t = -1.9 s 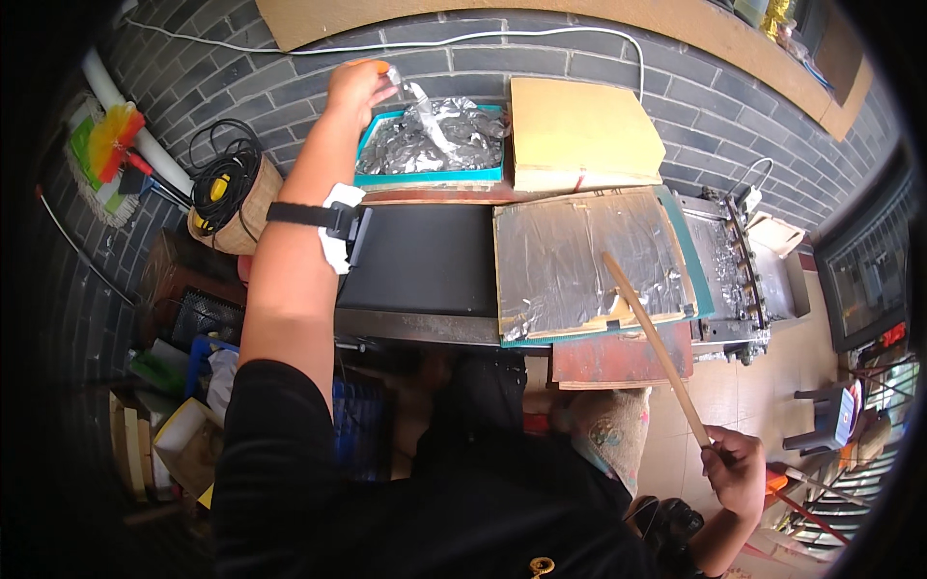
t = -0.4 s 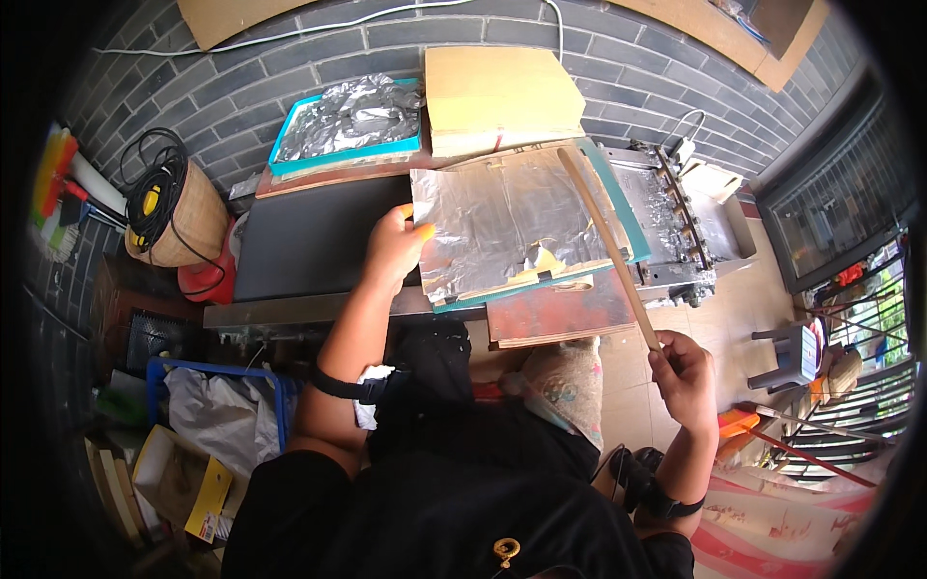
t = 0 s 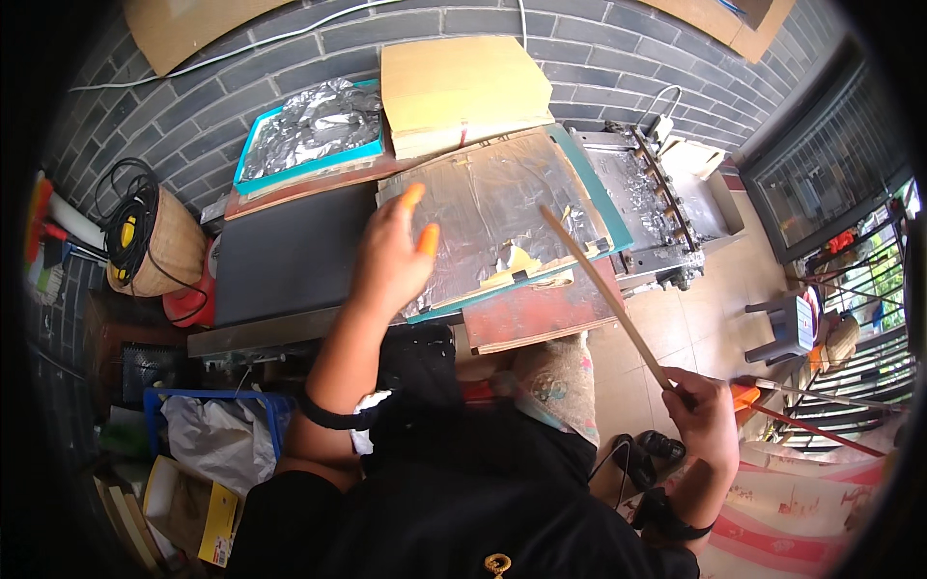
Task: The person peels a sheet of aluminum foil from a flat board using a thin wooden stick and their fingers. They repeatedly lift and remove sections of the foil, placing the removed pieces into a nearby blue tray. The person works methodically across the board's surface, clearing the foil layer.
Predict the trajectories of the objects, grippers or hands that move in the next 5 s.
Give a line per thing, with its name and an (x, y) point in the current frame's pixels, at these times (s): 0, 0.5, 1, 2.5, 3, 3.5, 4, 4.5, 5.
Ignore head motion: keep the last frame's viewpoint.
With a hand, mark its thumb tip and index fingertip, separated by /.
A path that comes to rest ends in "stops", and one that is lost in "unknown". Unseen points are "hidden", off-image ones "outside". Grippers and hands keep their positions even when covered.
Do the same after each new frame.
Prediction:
thin wooden stick: (613, 300) (611, 318) (609, 320) (611, 295) (615, 293) (599, 273) (601, 278) (598, 264) (583, 254)
wide torn foil piece: hidden (534, 234) (541, 225) (541, 211) (526, 199) (539, 209) (518, 204) (518, 206) (502, 211)
left hand: (429, 228)/(413, 189) (525, 256)/(509, 214) (527, 228)/(528, 181) (542, 225)/(525, 154) (501, 175)/(471, 117) (523, 196)/(505, 138) (510, 222)/(490, 165) (509, 226)/(487, 168) (504, 167)/(488, 160)
right hand: (666, 396)/(665, 374) (667, 415)/(666, 394) (662, 413)/(660, 393) (663, 391)/(661, 369) (665, 382)/(663, 365) (639, 353)/(633, 334) (626, 329)/(622, 316) (620, 312)/(616, 299) (637, 346)/(632, 326)

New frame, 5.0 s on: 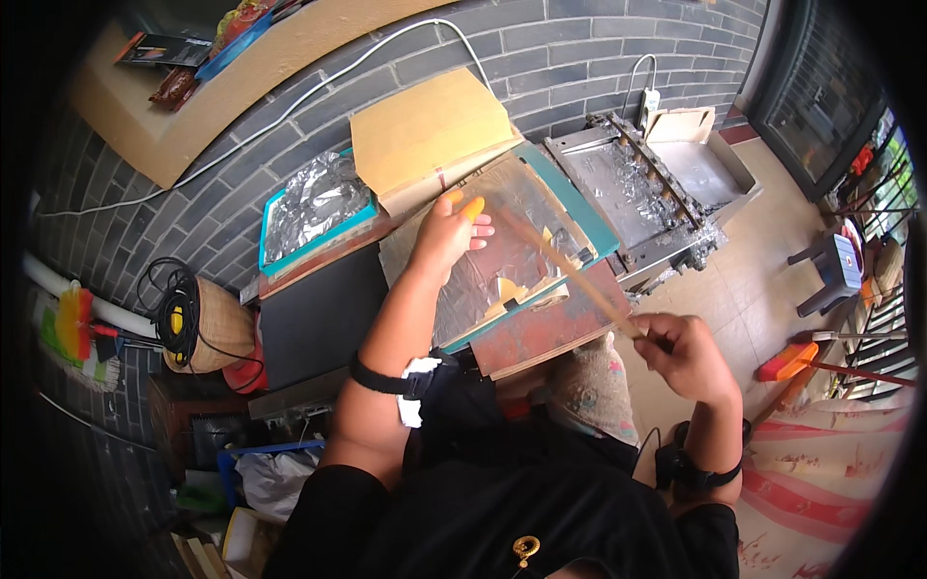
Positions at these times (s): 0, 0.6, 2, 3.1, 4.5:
thin wooden stick: (568, 269) (589, 286) (559, 271) (584, 254) (580, 249)
wide torn foil piece: (492, 243) (444, 245) (279, 209) hidden hidden
left hand: (481, 202)/(469, 197) (424, 225)/(417, 208) (230, 181)/(220, 180) (478, 202)/(489, 163) (394, 207)/(382, 191)
right hand: (641, 348)/(632, 329) (657, 356)/(650, 339) (646, 349)/(632, 332) (652, 334)/(645, 313) (647, 328)/(637, 307)

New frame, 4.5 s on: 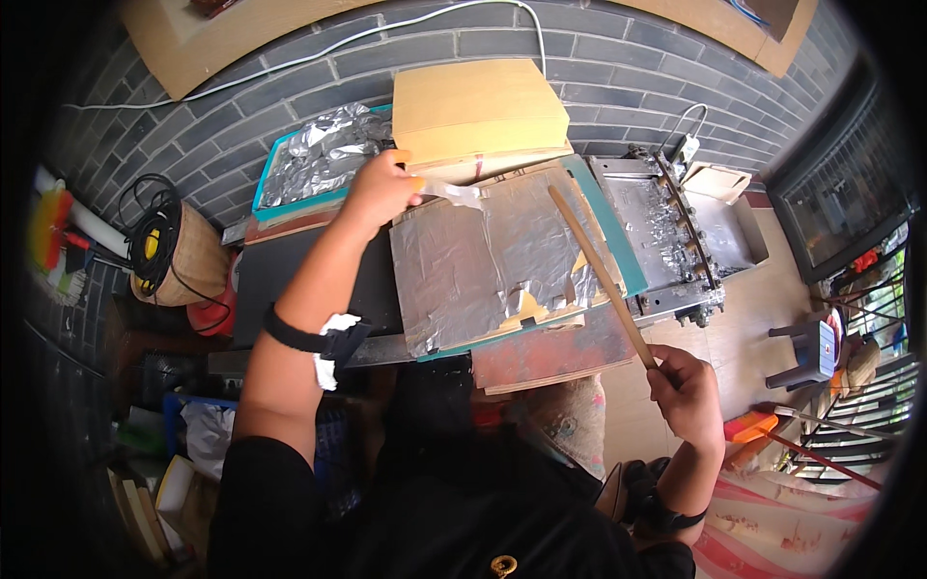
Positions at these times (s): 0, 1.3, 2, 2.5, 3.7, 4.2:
thin wooden stick: (607, 279) (538, 280) (509, 305) (512, 307) (502, 343) (516, 327)
small foil strip: (452, 193) (393, 207) (400, 203) (316, 163) hidden hidden
left hand: (422, 181)/(412, 160) (294, 126)/(282, 116) (407, 211)/(400, 215) (315, 155)/(302, 144) (411, 277)/(416, 241) (412, 277)/(416, 239)
right hand: (651, 374)/(647, 351) (607, 376)/(598, 352) (575, 386)/(567, 366) (576, 391)/(570, 370) (579, 433)/(569, 408) (576, 421)/(570, 396)

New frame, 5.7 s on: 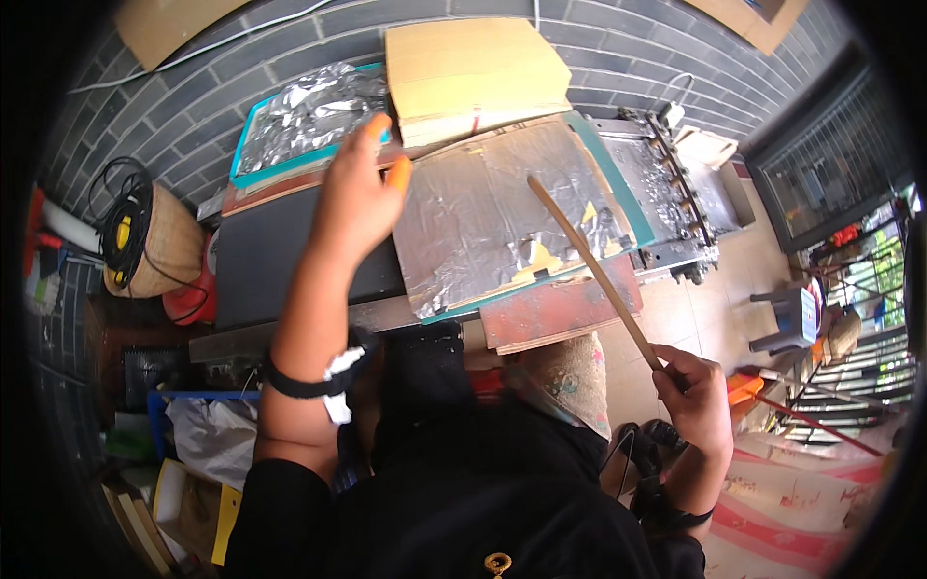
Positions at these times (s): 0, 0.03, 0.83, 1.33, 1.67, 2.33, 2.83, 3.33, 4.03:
thin wooden stick: (601, 276) (612, 278) (636, 287) (626, 293) (632, 309) (615, 273) (568, 257) (416, 261) (423, 282)
large foil sheet with yellow backing: (504, 217) (504, 217) (504, 217) (504, 217) (504, 217) (492, 212) (344, 235) (315, 250) (314, 253)
left hand: (402, 158)/(381, 117) (427, 174)/(408, 131) (544, 247)/(536, 205) (503, 248)/(502, 207) (443, 242)/(442, 200) (401, 206)/(371, 181) (270, 231)/(257, 205) (244, 249)/(237, 230) (245, 251)/(235, 237)
right hand: (657, 378)/(653, 349) (660, 381)/(657, 353) (684, 394)/(682, 370) (682, 397)/(678, 372) (688, 411)/(684, 386) (680, 384)/(674, 357) (656, 359)/(645, 333) (522, 308)/(499, 286) (535, 321)/(507, 298)

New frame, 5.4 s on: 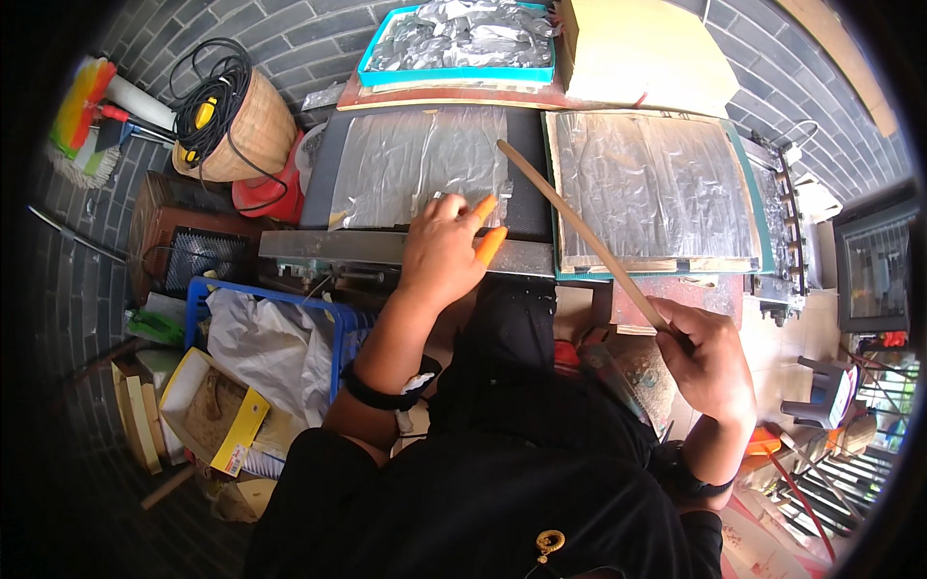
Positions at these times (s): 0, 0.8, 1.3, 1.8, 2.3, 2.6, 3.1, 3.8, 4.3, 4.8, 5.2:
thin wooden stick: (592, 240) (557, 268) (564, 275) (560, 273) (534, 265) (534, 238) (537, 232) (531, 239) (479, 266) (458, 254) (455, 253)
left hand: (493, 231)/(487, 201) (434, 231)/(435, 206) (442, 231)/(447, 214) (443, 228)/(451, 210) (397, 216)/(400, 188) (412, 214)/(415, 184) (421, 197)/(416, 163) (409, 192)/(405, 163) (312, 229)/(303, 201) (341, 219)/(319, 199) (339, 220)/(311, 193)
right hand: (666, 343)/(655, 305) (660, 362)/(641, 324) (666, 368)/(649, 333) (662, 366)/(644, 329) (639, 351)/(621, 316) (635, 324)/(615, 289) (641, 327)/(621, 288) (633, 332)/(614, 295) (601, 336)/(574, 303) (568, 316)/(542, 286) (562, 316)/(538, 288)

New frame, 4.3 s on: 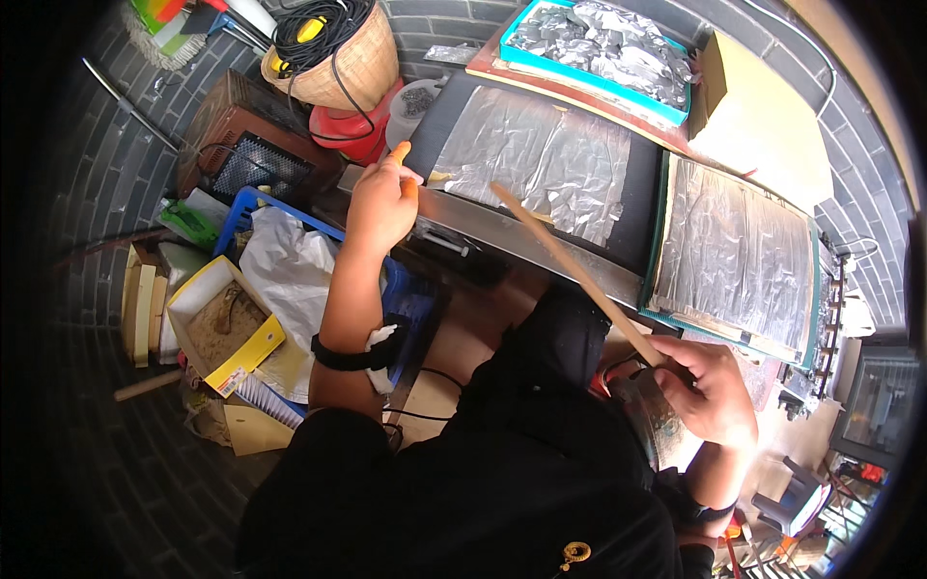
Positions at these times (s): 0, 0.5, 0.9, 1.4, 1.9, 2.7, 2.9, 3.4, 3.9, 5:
thin wooden stick: (578, 275) (565, 256) (560, 255) (554, 258) (552, 258) (546, 264) (546, 264) (536, 254) (535, 253) (550, 256)
left hand: (407, 179)/(405, 147) (437, 179)/(418, 151) (434, 178)/(410, 142) (426, 175)/(399, 142) (434, 172)/(398, 142) (424, 175)/(392, 133) (424, 176)/(389, 137) (436, 178)/(391, 137) (439, 174)/(401, 123) (436, 178)/(412, 119)
right hand: (666, 377)/(654, 340) (647, 349)/(634, 315) (641, 347)/(629, 315) (636, 353)/(624, 321) (634, 354)/(622, 322) (629, 358)/(616, 324) (628, 356)/(615, 322) (614, 341)/(602, 308) (621, 341)/(607, 310) (633, 340)/(620, 309)

